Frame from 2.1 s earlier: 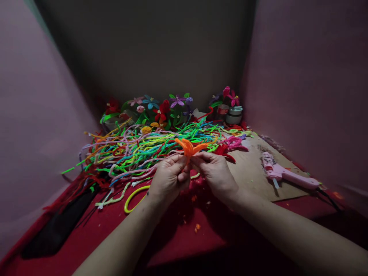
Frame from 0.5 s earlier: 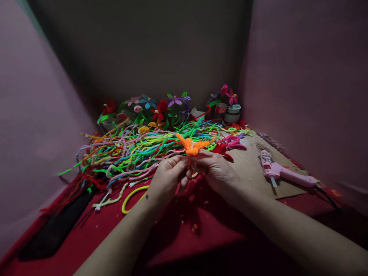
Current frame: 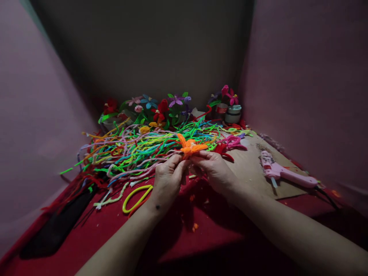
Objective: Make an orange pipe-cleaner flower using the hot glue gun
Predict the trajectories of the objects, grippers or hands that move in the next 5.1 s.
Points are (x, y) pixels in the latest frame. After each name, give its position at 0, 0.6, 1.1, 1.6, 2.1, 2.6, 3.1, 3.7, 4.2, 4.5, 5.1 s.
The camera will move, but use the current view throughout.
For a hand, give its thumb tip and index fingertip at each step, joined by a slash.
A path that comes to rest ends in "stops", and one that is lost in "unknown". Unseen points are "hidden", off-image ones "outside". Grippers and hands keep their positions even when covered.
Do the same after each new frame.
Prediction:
orange pipe-cleaner flower: (190, 148) (191, 148) (194, 149) (194, 150) (194, 149) (193, 148) (194, 149) (193, 150) (185, 141) (174, 144) (141, 176)
left hand: (189, 161)/(188, 171) (190, 159)/(192, 170) (192, 159)/(193, 174) (188, 164)/(191, 166) (191, 158)/(189, 169) (191, 158)/(192, 172) (195, 164)/(196, 175) (189, 166)/(194, 157) (181, 148)/(178, 141) (173, 154)/(164, 148) (143, 164)/(144, 159)
right hand: (192, 157)/(187, 159) (194, 163)/(190, 158) (196, 161)/(197, 162) (196, 158)/(196, 165) (193, 163)/(191, 159) (194, 159)/(191, 164) (195, 159)/(192, 171) (191, 163)/(189, 167) (184, 159)/(179, 160) (176, 157)/(170, 163) (154, 176)/(152, 188)

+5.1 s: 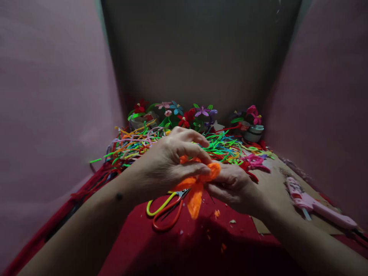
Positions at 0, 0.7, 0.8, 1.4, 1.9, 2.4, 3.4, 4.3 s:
orange pipe-cleaner flower: (197, 182) (196, 197) (200, 194) (213, 169) (218, 164) (221, 157) (221, 158) (218, 160)
left hand: (205, 170)/(211, 167) (208, 172)/(204, 176) (207, 167)/(205, 172) (195, 162)/(187, 174) (212, 176)/(199, 165) (206, 161)/(197, 153) (219, 166)/(217, 166) (218, 167)/(213, 174)
right hand: (204, 184)/(201, 195) (203, 196)/(208, 207) (207, 194)/(209, 204) (216, 177)/(216, 188) (220, 173)/(226, 188) (220, 167)/(218, 170) (220, 166)/(214, 165) (218, 170)/(215, 167)

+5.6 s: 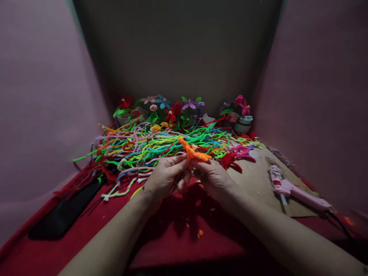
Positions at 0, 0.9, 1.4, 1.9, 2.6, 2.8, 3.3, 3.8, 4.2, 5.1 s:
orange pipe-cleaner flower: (193, 153) (193, 154) (179, 174) (183, 168) (189, 160) (190, 162) (199, 148) (198, 151) (198, 148) (195, 152)
left hand: (190, 159)/(193, 170) (190, 159)/(186, 161) (181, 161)/(179, 164) (169, 147)/(170, 142) (191, 174)/(186, 140) (198, 173)/(186, 138) (168, 147)/(167, 137) (193, 165)/(194, 166) (191, 162)/(194, 162) (193, 165)/(192, 171)
right hand: (192, 164)/(193, 163) (193, 161)/(193, 170) (186, 179)/(175, 175) (189, 175)/(178, 169) (194, 168)/(184, 164) (193, 169)/(184, 163) (199, 155)/(198, 163) (196, 156)/(195, 158) (195, 157)/(190, 157) (195, 160)/(194, 157)

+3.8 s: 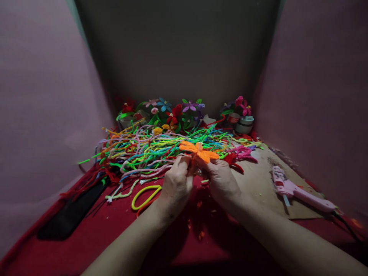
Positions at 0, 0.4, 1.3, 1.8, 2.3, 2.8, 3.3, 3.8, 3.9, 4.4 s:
orange pipe-cleaner flower: (198, 152) (198, 150) (195, 153) (195, 151) (194, 153) (195, 153) (193, 152) (195, 156) (195, 158) (194, 160)
left hand: (193, 166)/(195, 167) (192, 163)/(194, 164) (193, 166)/(193, 172) (194, 162)/(189, 173) (193, 164)/(191, 176) (189, 169)/(191, 175) (192, 162)/(188, 172) (189, 165)/(190, 176) (189, 167)/(190, 177) (170, 152)/(176, 154)
right hand: (196, 158)/(195, 159) (195, 158)/(190, 158) (195, 162)/(194, 158) (194, 159)/(190, 161) (193, 161)/(187, 159) (193, 163)/(190, 159) (193, 160)/(188, 158) (193, 165)/(192, 166) (194, 167)/(193, 167) (197, 165)/(193, 167)

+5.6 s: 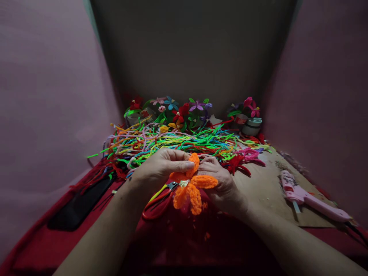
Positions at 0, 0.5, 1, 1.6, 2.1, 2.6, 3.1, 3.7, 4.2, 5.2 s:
orange pipe-cleaner flower: (189, 184) (199, 164) (202, 162) (206, 152) stops
left hand: (195, 166)/(194, 170) (185, 165)/(187, 165) (192, 171)/(189, 177) (208, 170)/(203, 169) (198, 164)/(199, 170) (202, 161)/(198, 170) (202, 167)/(202, 171) (203, 162)/(198, 170) (201, 168)/(201, 175) (200, 167)/(200, 175)
right hand: (201, 182)/(191, 187) (203, 170)/(200, 171) (202, 168)/(200, 168) (205, 161)/(204, 159) (201, 161)/(204, 169) (202, 160)/(198, 164) (204, 158)/(204, 163) (202, 159)/(202, 165) (203, 161)/(201, 160) (202, 163)/(201, 160)

